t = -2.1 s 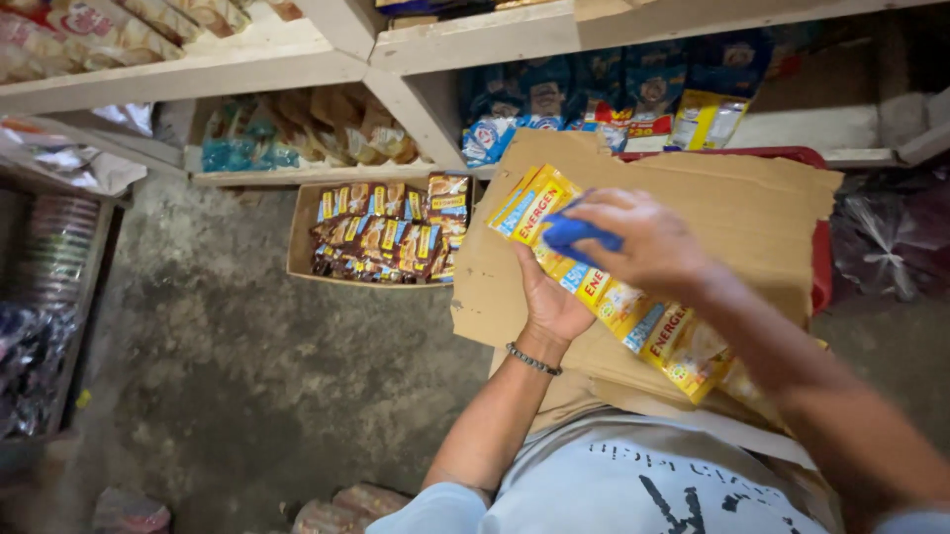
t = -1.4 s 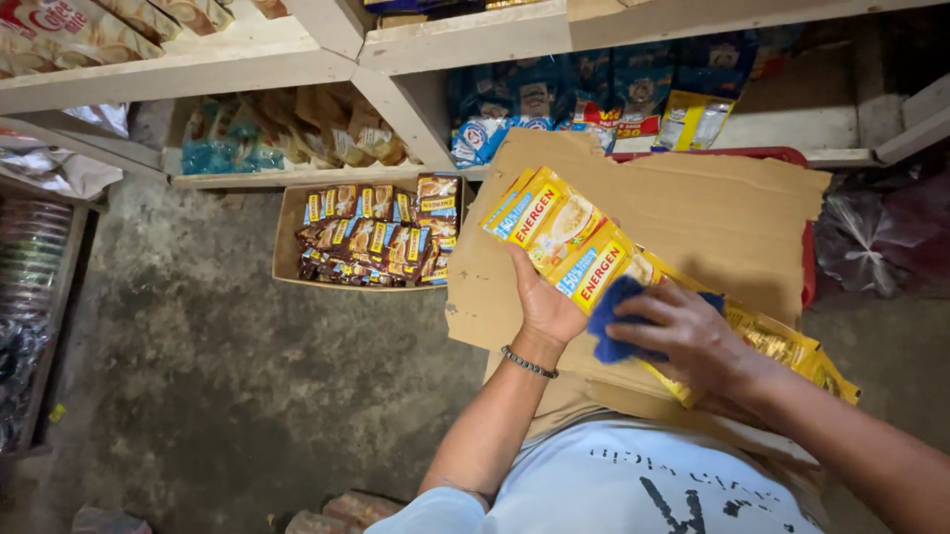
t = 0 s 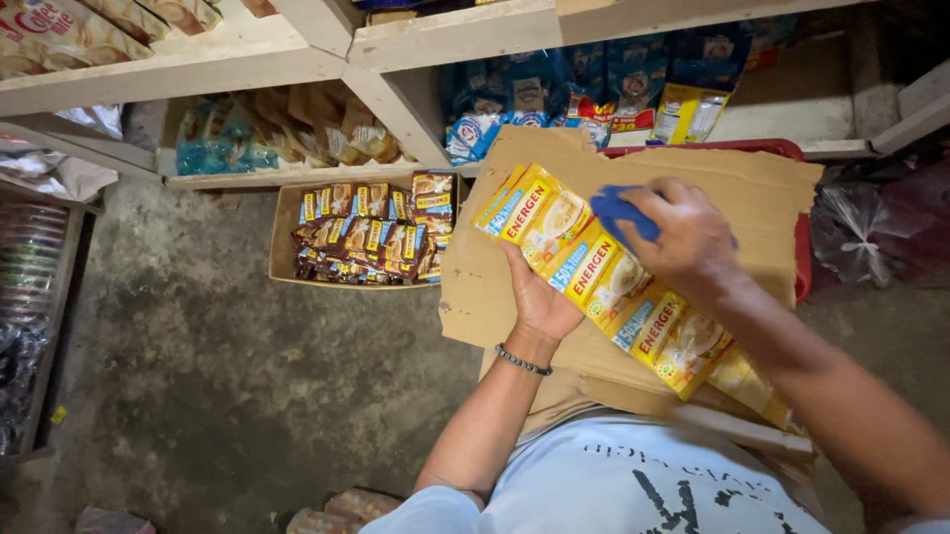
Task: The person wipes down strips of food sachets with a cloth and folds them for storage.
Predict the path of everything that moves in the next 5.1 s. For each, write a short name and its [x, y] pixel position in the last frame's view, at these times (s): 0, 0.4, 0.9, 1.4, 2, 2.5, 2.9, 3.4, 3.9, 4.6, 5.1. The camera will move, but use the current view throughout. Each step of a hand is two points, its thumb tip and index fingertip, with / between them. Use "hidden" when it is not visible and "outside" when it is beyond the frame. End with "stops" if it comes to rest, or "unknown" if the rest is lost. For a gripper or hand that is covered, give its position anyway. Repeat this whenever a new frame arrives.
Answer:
yellow Energen sachet strip: [612, 289] [612, 292] [605, 279] [611, 268] [619, 272] [624, 263] [620, 273] [626, 257] [613, 265] [618, 270] [629, 276]
blue cloth: [631, 215] [617, 231] [650, 303] [589, 283] [699, 236] [684, 249] [686, 239] [615, 279] [649, 221] [621, 213] [707, 274]
left hand: [502, 241]/[566, 209] [508, 241]/[573, 211] [500, 235]/[576, 203] [502, 236]/[581, 208] [610, 296]/[616, 261] [570, 241]/[598, 224] [603, 282]/[597, 233] [540, 235]/[600, 226] [533, 237]/[581, 215] stops
right hand: [622, 229]/[622, 198] [615, 242]/[615, 215] [648, 339]/[620, 314] [583, 319]/[562, 293] [688, 252]/[691, 224] [671, 259]/[678, 231] [679, 249]/[681, 222] [604, 319]/[585, 290] [628, 240]/[630, 218] [619, 227]/[618, 203] [695, 309]/[691, 286]

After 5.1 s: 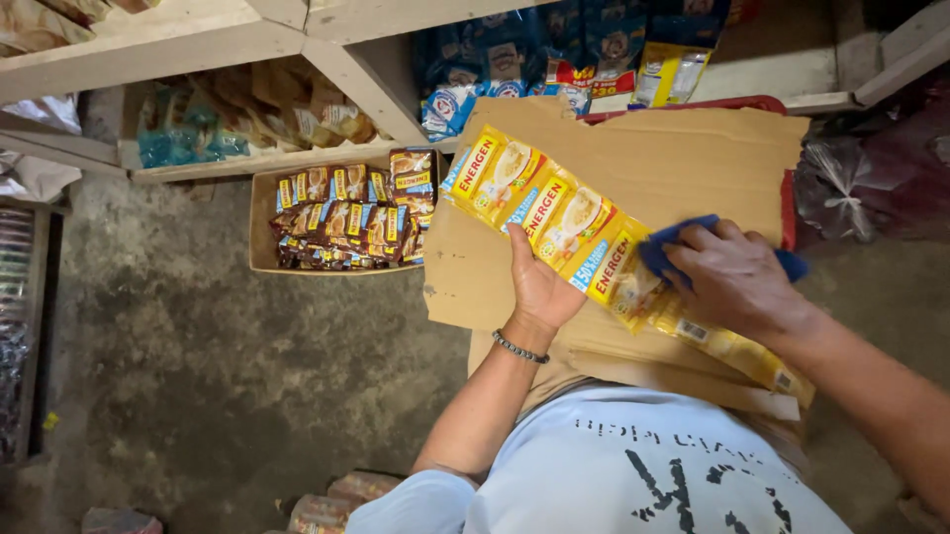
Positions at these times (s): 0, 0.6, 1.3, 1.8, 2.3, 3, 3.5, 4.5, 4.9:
blue cloth: [690, 249] [582, 219] [703, 264] [687, 270] [649, 251] [667, 240] [607, 277] [602, 215] [655, 179]
left hand: [510, 222]/[568, 196] [509, 224]/[569, 199] [526, 223]/[579, 207] [621, 268]/[622, 238] [578, 247]/[609, 233] [575, 245]/[613, 232] [546, 243]/[611, 244] [624, 285]/[633, 251] [610, 265]/[631, 247]
right hand: [679, 285]/[674, 262] [576, 248]/[569, 221] [698, 302]/[683, 273] [671, 290]/[667, 263] [634, 277]/[628, 249] [667, 280]/[652, 247] [608, 312]/[582, 295] [602, 251]/[584, 234] [654, 192]/[651, 167]

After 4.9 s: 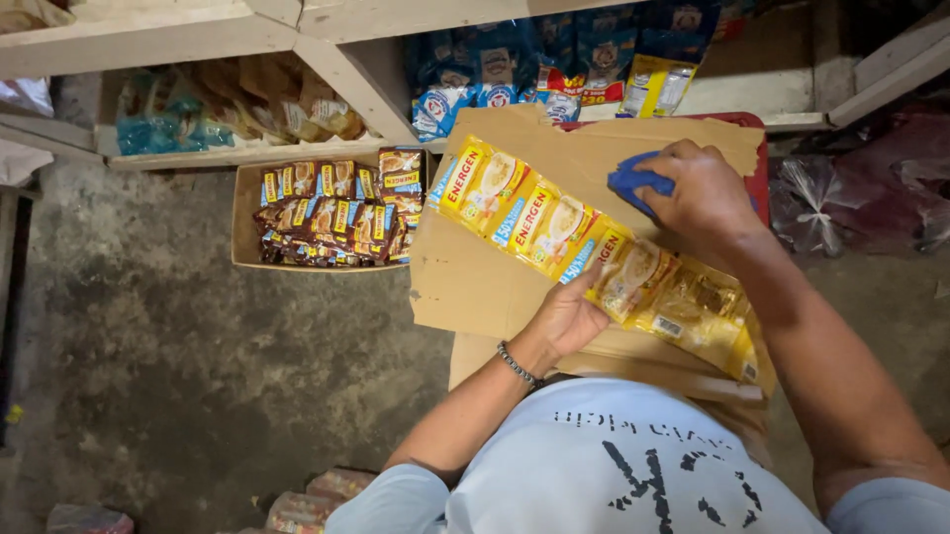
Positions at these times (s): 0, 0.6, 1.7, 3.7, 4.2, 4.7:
yellow Energen sachet strip: [597, 255] [602, 253] [569, 240] [649, 288] [622, 273] [611, 241]
blue cloth: [643, 181] [633, 269] [709, 334] hidden [795, 377] [814, 292]
left hand: [597, 264]/[617, 247] [554, 243]/[615, 239] [568, 252]/[624, 247] [484, 191]/[469, 170] [475, 200]/[459, 195] [449, 219]/[447, 206]
right hand: [641, 194]/[639, 169] [619, 309]/[604, 279] [712, 297]/[682, 291] unknown

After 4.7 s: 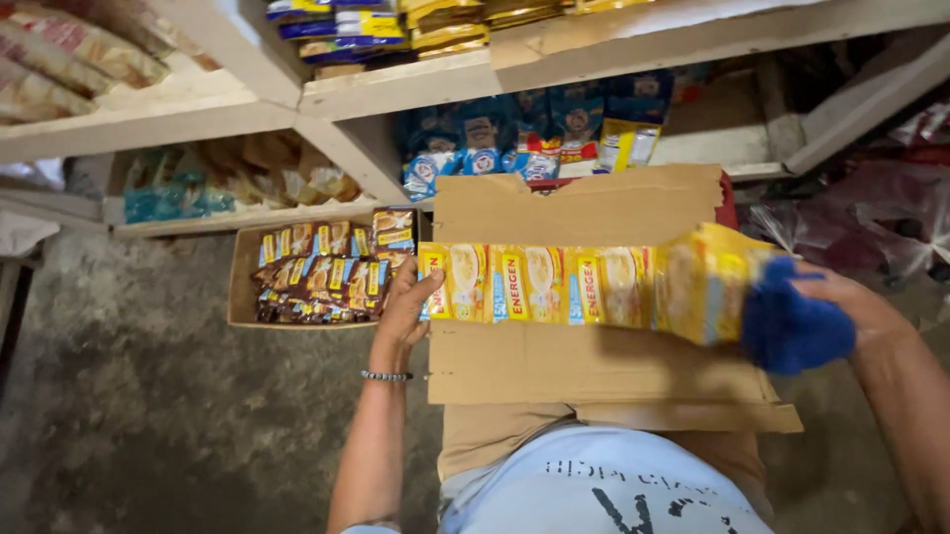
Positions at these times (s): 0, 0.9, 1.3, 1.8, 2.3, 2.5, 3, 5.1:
yellow Energen sachet strip: [594, 285] [591, 318] [617, 306] [605, 299] [579, 302] [583, 304] [590, 293] hidden
blue cloth: [794, 322] [804, 373] [850, 347] [839, 305] [788, 257] [496, 246] [485, 242] hidden
left hand: [441, 273]/[439, 261] [450, 308]/[453, 289] [450, 282]/[446, 270] [424, 289]/[434, 285] [421, 288]/[439, 287] [424, 287]/[441, 286] [424, 287]/[440, 285] [709, 300]/[722, 208]
right hand: [794, 290]/[767, 279] [791, 330]/[772, 331] [826, 309]/[820, 307] [826, 280]/[812, 274] [785, 241]/[784, 232] [528, 259]/[528, 240] [496, 286]/[498, 273] unknown

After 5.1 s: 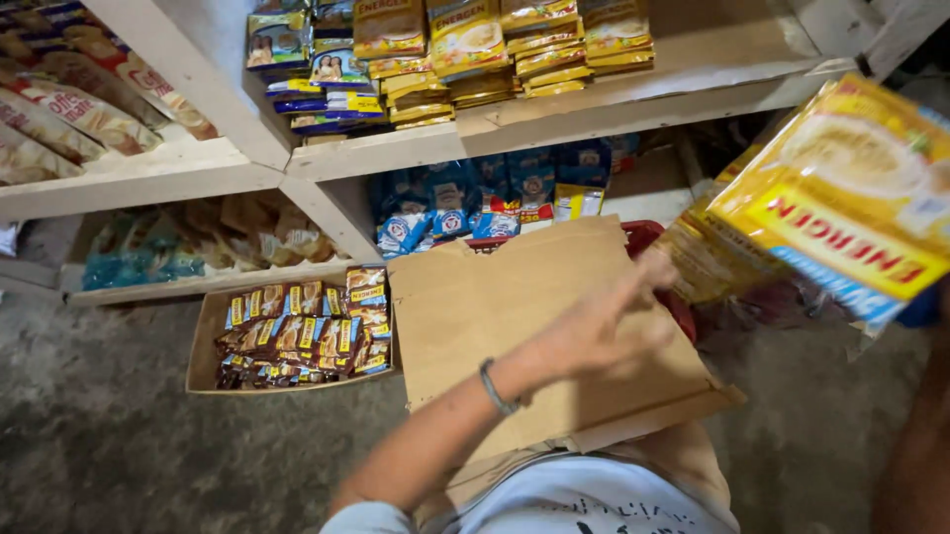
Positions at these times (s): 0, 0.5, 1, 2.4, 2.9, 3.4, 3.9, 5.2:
yellow Energen sachet strip: hidden hidden [627, 190] [517, 330] [470, 318] [475, 299] [540, 248] [589, 288]
blue cloth: hidden hidden hidden [596, 333] [620, 407] stops
flat cardboard sheet: [542, 338] [542, 338] [542, 338] [542, 338] [560, 350] [583, 348] stops
left hand: [663, 345]/[667, 264] [626, 418]/[631, 403] [544, 297]/[572, 287] [466, 338]/[485, 327] [404, 323]/[428, 297] [412, 298]/[433, 276] [492, 214]/[512, 219] [561, 391]/[557, 359]

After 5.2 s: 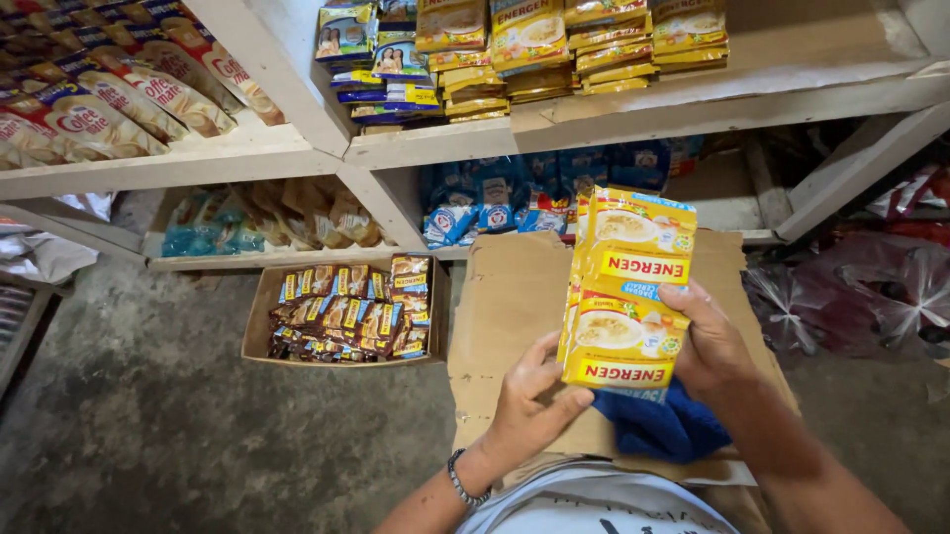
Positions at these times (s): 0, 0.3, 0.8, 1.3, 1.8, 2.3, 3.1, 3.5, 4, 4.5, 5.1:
yellow Energen sachet strip: [629, 294] [634, 298] [626, 305] [629, 306] [660, 318] [666, 347] [608, 286] [608, 294] [668, 253] [661, 263] [620, 370]
left hand: [591, 396]/[590, 363] [600, 373]/[594, 359] [595, 296]/[600, 284] [589, 282]/[606, 270] [578, 248]/[607, 243] [584, 278]/[574, 273] [598, 292]/[601, 266] [594, 258]/[602, 233] [647, 180]/[646, 173] [651, 298]/[661, 269] [621, 384]/[653, 362]
right hand: [665, 289]/[635, 264] [671, 284]/[630, 276] [674, 319]/[647, 319] [649, 341]/[648, 309] [720, 315]/[736, 248] [772, 333]/[739, 311] [733, 222]/[657, 239] [870, 293]/[789, 263] [651, 292]/[677, 241] [674, 265]/[692, 226] [687, 324]/[706, 236]

